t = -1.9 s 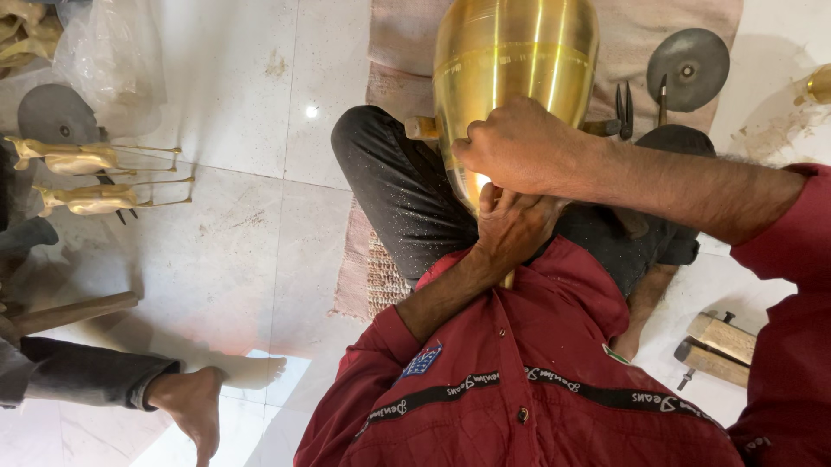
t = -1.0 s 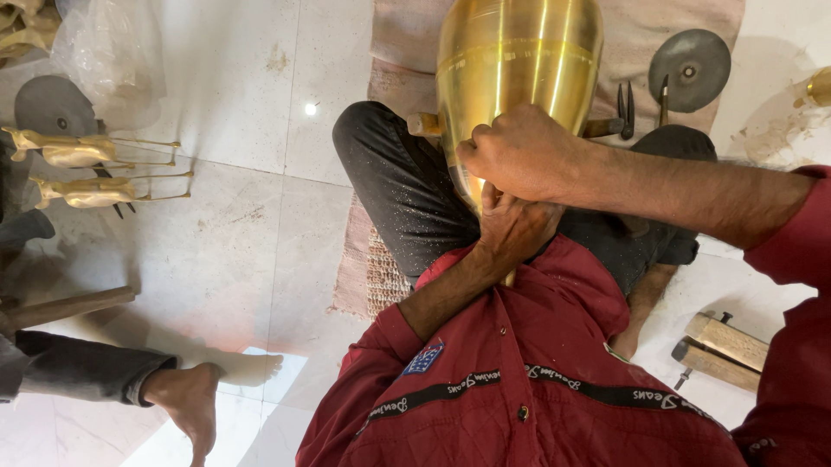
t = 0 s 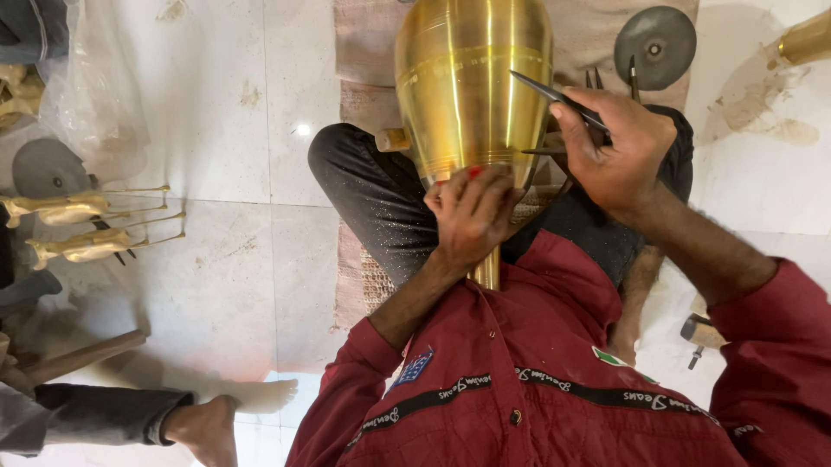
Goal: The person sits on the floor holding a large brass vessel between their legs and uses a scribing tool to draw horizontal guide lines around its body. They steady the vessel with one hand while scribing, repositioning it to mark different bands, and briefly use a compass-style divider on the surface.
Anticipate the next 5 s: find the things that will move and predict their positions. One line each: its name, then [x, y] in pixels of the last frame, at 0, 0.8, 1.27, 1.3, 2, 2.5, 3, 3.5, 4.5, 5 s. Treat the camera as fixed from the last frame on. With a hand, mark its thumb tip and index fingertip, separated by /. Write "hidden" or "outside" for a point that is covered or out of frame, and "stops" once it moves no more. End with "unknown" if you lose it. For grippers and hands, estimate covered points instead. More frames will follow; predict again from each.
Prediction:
large brass vase: [475, 97] [542, 111] [532, 127] [536, 126] [575, 113] stops
steel scribing divider: [571, 119] [615, 129] [578, 134] [583, 132] [617, 171] [623, 173] [626, 175] stops
left hand: [520, 190]/[508, 174] [581, 226]/[566, 212] [538, 193]/[504, 181] [543, 183]/[523, 172] [576, 171]/[595, 155] [583, 173]/[595, 159] [583, 179]/[594, 163] [592, 171]/[604, 156] [586, 171]/[597, 156] [589, 177]/[601, 158]
right hand: [556, 106]/[570, 92] [622, 126]/[620, 103] [580, 142]/[559, 110] [584, 140]/[562, 107] [655, 167]/[669, 132] [646, 176]/[642, 168] [645, 181]/[647, 178] [652, 177]/[654, 171] [647, 174]/[641, 164] [648, 177]/[635, 159]

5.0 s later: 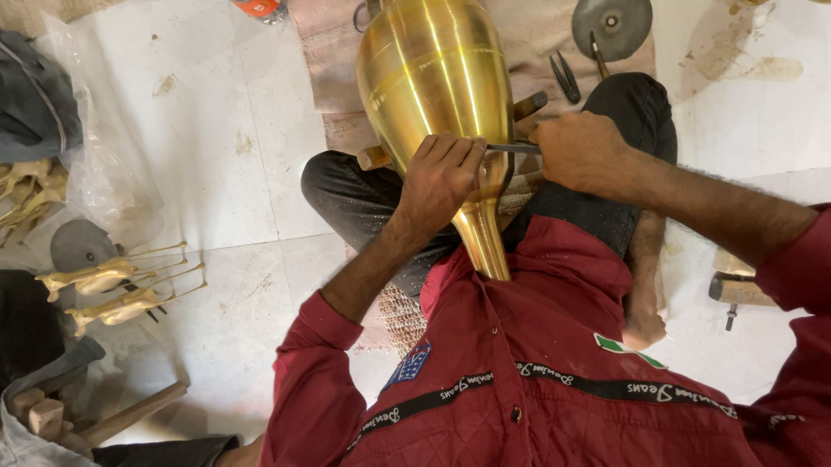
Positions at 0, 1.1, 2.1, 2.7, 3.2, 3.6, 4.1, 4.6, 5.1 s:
large brass vase: [439, 97] [461, 125] [463, 100] [467, 96] [454, 82] [447, 65] [438, 39] [432, 29] [429, 27]
steel scribing divider: [519, 148] [605, 135] [593, 113] [594, 106] [576, 92] [576, 64] [536, 41] [518, 29] [467, 59]
left hand: [473, 166]/[478, 141] [495, 235]/[524, 201] [525, 221]/[524, 208] [516, 220]/[532, 209] [497, 214]/[523, 195] [493, 191]/[518, 174] [485, 102]/[397, 67] [482, 89]/[385, 60] [492, 100]/[446, 85]
right hand: [546, 152]/[531, 135] [584, 134]/[580, 114] [568, 119]/[581, 79] [557, 132]/[579, 69] [544, 134]/[570, 54] [540, 105]/[575, 26] [516, 91]/outside [505, 84]/outside [474, 76]/[449, 39]

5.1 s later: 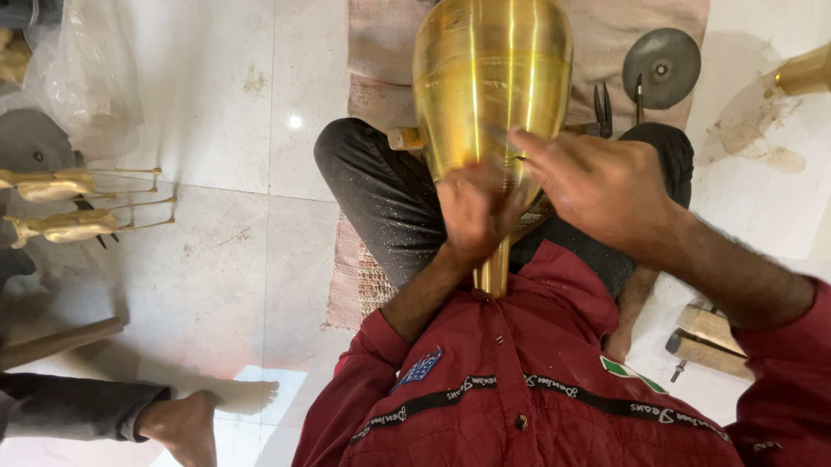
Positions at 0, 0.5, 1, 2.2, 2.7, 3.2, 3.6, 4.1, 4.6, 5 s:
large brass vase: [492, 100] [473, 104] [468, 103] [535, 125] [528, 122] [511, 127] [476, 123] [488, 126] [490, 127] [496, 134]
steel scribing divider: [526, 156] hidden hidden [567, 172] [571, 157] [576, 142] [580, 130] [534, 122] [509, 125] [514, 123]
left hand: [527, 178]/[493, 159] [521, 208]/[516, 185] [529, 201]/[522, 177] [526, 175]/[539, 164] [505, 175]/[516, 143] [490, 181]/[490, 148] [504, 264]/[481, 242] [505, 267]/[499, 252] [505, 266]/[502, 253] [445, 187]/[436, 174]
right hand: [526, 169]/[517, 136] [428, 195]/[408, 166] [433, 182]/[420, 160] [555, 188]/[624, 123] [547, 178]/[600, 179] [545, 192]/[590, 173] [555, 165]/[572, 161] [505, 157]/[529, 140] [483, 148]/[503, 127] [475, 141]/[502, 133]

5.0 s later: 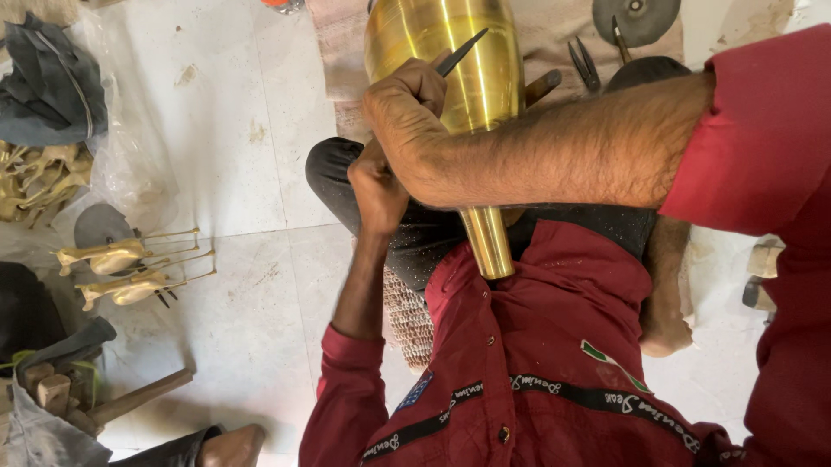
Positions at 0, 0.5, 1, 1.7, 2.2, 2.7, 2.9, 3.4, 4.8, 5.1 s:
large brass vase: [449, 86] [457, 77] [476, 63] [485, 48] [495, 42] [495, 43] [497, 43] [501, 43] [489, 46] [474, 46]
steel scribing divider: [453, 61] [491, 56] [528, 74] [553, 85] [557, 87] hidden hidden hidden [551, 36] [555, 28]
left hand: [413, 155]/[401, 143] [423, 132]/[418, 116] [428, 120]/[428, 96] [434, 112]/[437, 84] [451, 108]/[442, 82] [453, 104]/[444, 79] [457, 104]/[447, 78] [465, 103]/[450, 76] [445, 105]/[446, 75] [449, 104]/[443, 84]
right hand: [423, 94]/[442, 73] [475, 76]/[503, 39] [525, 130]/[529, 69] [557, 142]/[544, 96] [543, 144]/[545, 106] [543, 141]/[548, 94] [543, 135]/[551, 89] [557, 131]/[548, 107] [529, 67]/[550, 18] [529, 48]/[548, 30]

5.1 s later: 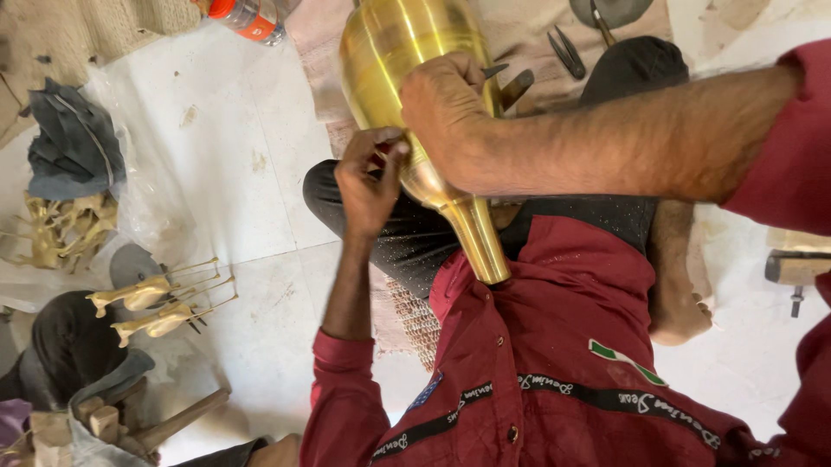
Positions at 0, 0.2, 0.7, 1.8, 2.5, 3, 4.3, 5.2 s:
large brass vase: [422, 93] [416, 92] [415, 90] [418, 87] [423, 84] [427, 83] [430, 107] [436, 109]
steel scribing divider: [490, 73] hidden hidden hidden hidden hidden [447, 111] [434, 129]
left hand: [407, 146]/[399, 130] [431, 147]/[419, 133] [437, 137]/[426, 128] [510, 145]/[478, 122] [510, 144]/[487, 129] [518, 142]/[491, 127] [519, 172]/[478, 137] [524, 173]/[483, 142]
right hand: [471, 90]/[482, 77] [482, 88]/[492, 86] [459, 117]/[501, 93] [394, 148]/[370, 148] [419, 149]/[402, 148] [423, 152]/[405, 157] [487, 132]/[435, 105] [473, 144]/[425, 126]

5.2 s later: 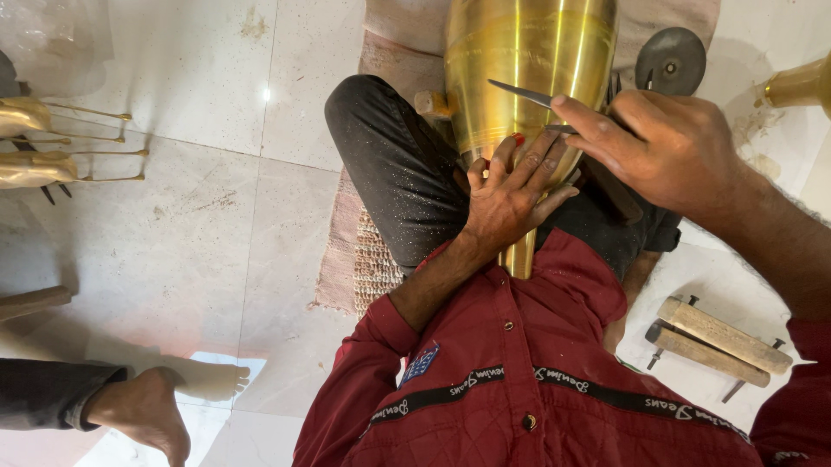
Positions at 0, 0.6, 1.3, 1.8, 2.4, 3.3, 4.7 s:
large brass vase: [527, 86] [534, 82] [541, 73] [549, 71] [545, 75] [547, 78] [536, 81]
steel scribing divider: [556, 110] [533, 118] [542, 112] [533, 111] [539, 115] [535, 87] [537, 107]
wooden striking stick: [613, 191] [666, 189] [739, 187] [648, 140] [684, 126] [627, 206] [627, 206]
left hand: [572, 191]/[560, 144] [540, 155]/[546, 136] [546, 142]/[561, 118] [546, 146]/[564, 127] [547, 143]/[564, 121] [558, 139]/[556, 110] [549, 213]/[551, 210]
right hand: [578, 146]/[561, 104] [600, 133]/[587, 87] [745, 236]/[749, 188] [680, 242]/[699, 196] [695, 213]/[732, 179] [678, 163]/[710, 124] [561, 130]/[562, 95]

